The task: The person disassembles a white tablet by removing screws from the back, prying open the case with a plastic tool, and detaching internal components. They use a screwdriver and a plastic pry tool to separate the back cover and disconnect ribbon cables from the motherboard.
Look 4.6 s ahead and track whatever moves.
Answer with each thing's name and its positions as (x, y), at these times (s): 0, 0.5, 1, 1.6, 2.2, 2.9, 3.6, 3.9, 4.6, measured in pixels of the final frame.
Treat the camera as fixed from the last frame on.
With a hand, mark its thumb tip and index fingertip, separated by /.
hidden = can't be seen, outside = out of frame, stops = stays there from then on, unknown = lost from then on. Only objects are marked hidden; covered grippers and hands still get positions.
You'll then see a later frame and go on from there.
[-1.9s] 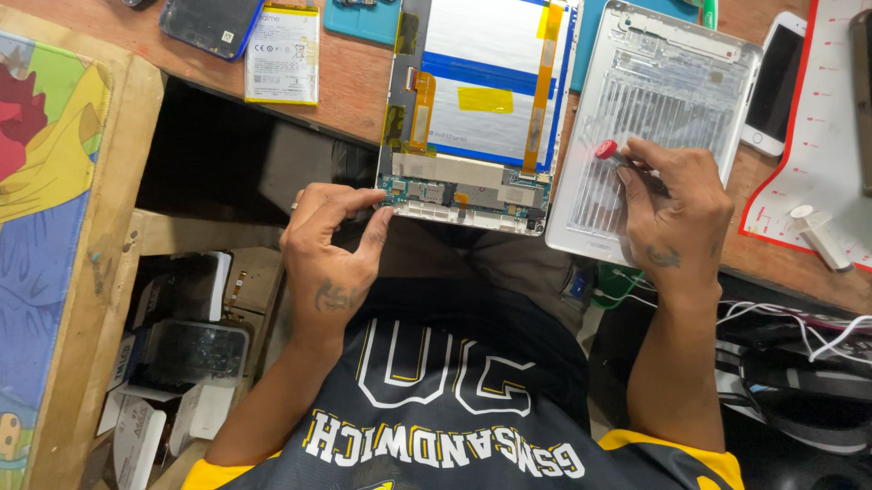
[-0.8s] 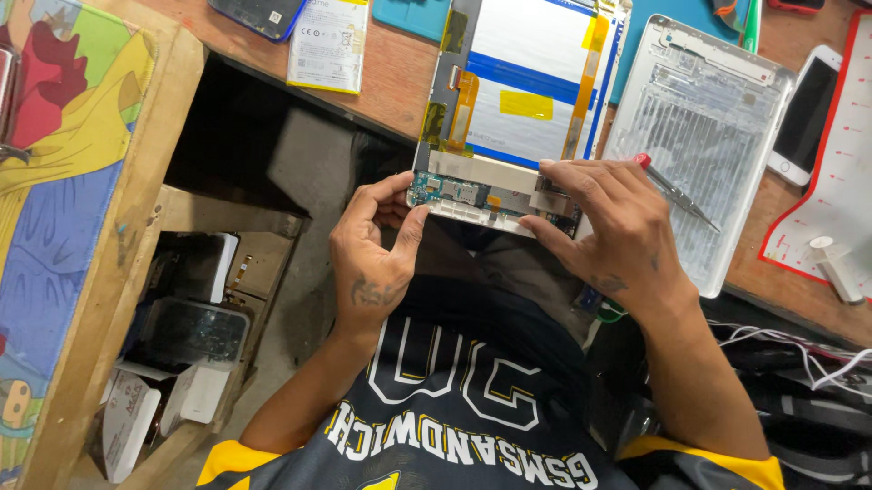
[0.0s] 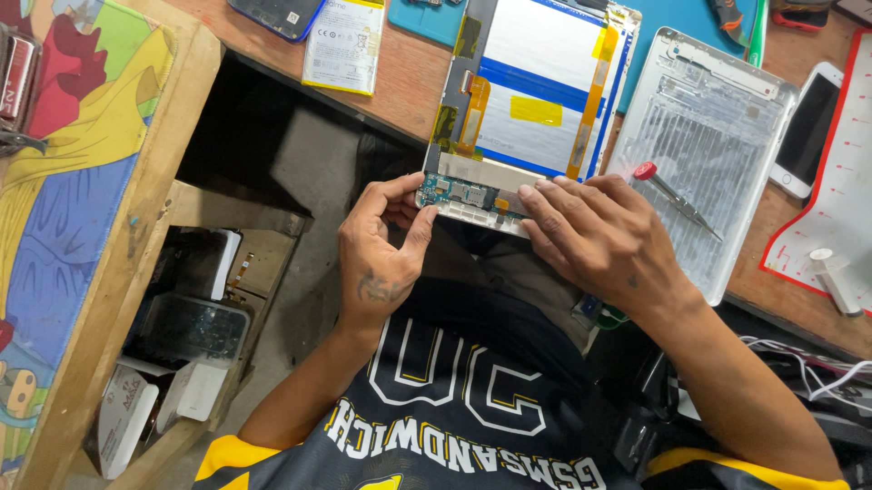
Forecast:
tablet circuit board strip: (488, 201) (490, 201) (489, 201) (495, 202) (501, 201) (526, 204) stops
left hand: (434, 210)/(423, 177) (437, 210)/(426, 177) (438, 212)/(426, 178) (439, 210)/(425, 182) (423, 186)/(424, 173) (458, 176)/(464, 148) (461, 176)/(459, 162) (462, 175)/(459, 161) (463, 174)/(464, 142)
right hand: (526, 224)/(528, 195) (528, 226)/(525, 200) (532, 221)/(535, 196) (535, 223)/(546, 187) (538, 222)/(558, 187) (585, 224)/(625, 183) (582, 202)/(591, 193) stops

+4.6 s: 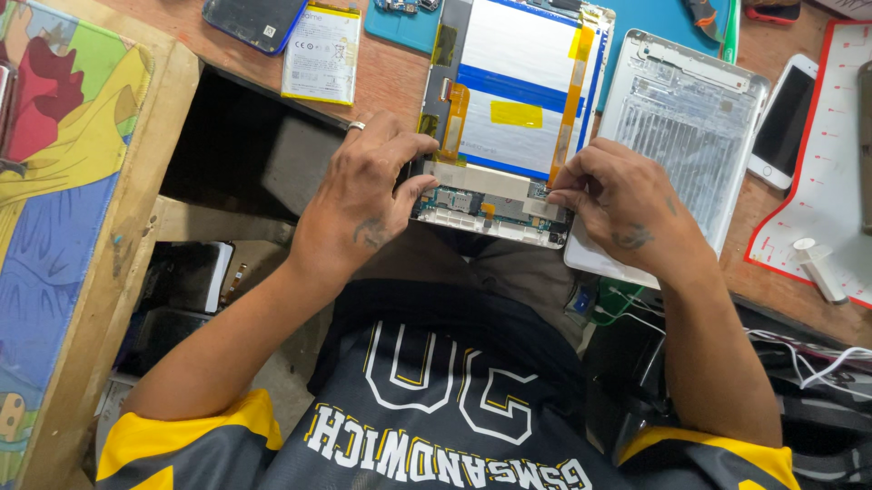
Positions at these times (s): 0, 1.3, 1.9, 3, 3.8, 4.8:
left hand: (431, 179)/(429, 147) (430, 143)/(431, 139) (449, 157)/(448, 147) (432, 151)/(428, 146) (424, 155)/(436, 146) (442, 171)/(439, 161)
right hand: (550, 199)/(564, 191) (554, 196)/(565, 190) (552, 196)/(564, 189) (552, 195)/(563, 189) (457, 172)/(453, 151) (475, 147)/(465, 147)

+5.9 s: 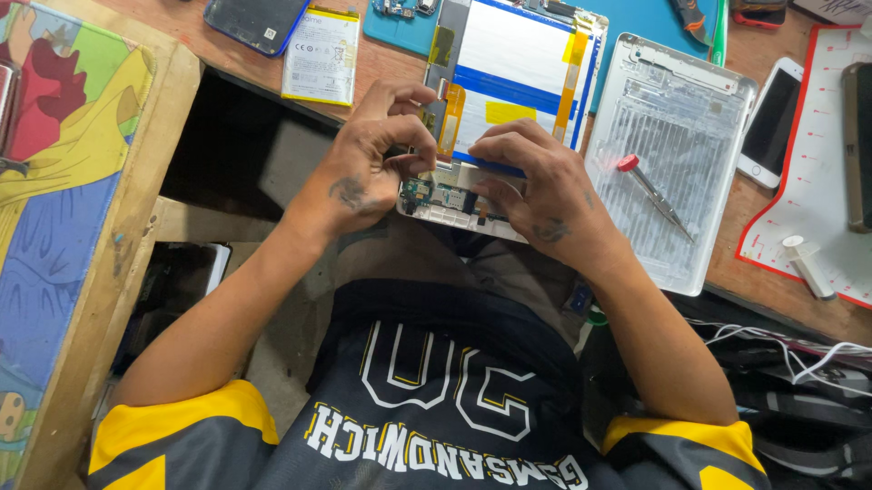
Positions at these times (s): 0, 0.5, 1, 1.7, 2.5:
small strip of tape: (433, 162) (415, 147) (408, 146) (409, 149) (417, 142)
left hand: (407, 171)/(427, 167) (394, 130)/(395, 130) (393, 128)/(394, 127) (399, 134)/(395, 129) (417, 146)/(408, 145)
right hand: (473, 188)/(474, 155) (466, 185)/(470, 153) (440, 169)/(452, 149) (449, 172)/(454, 157) (486, 198)/(496, 180)

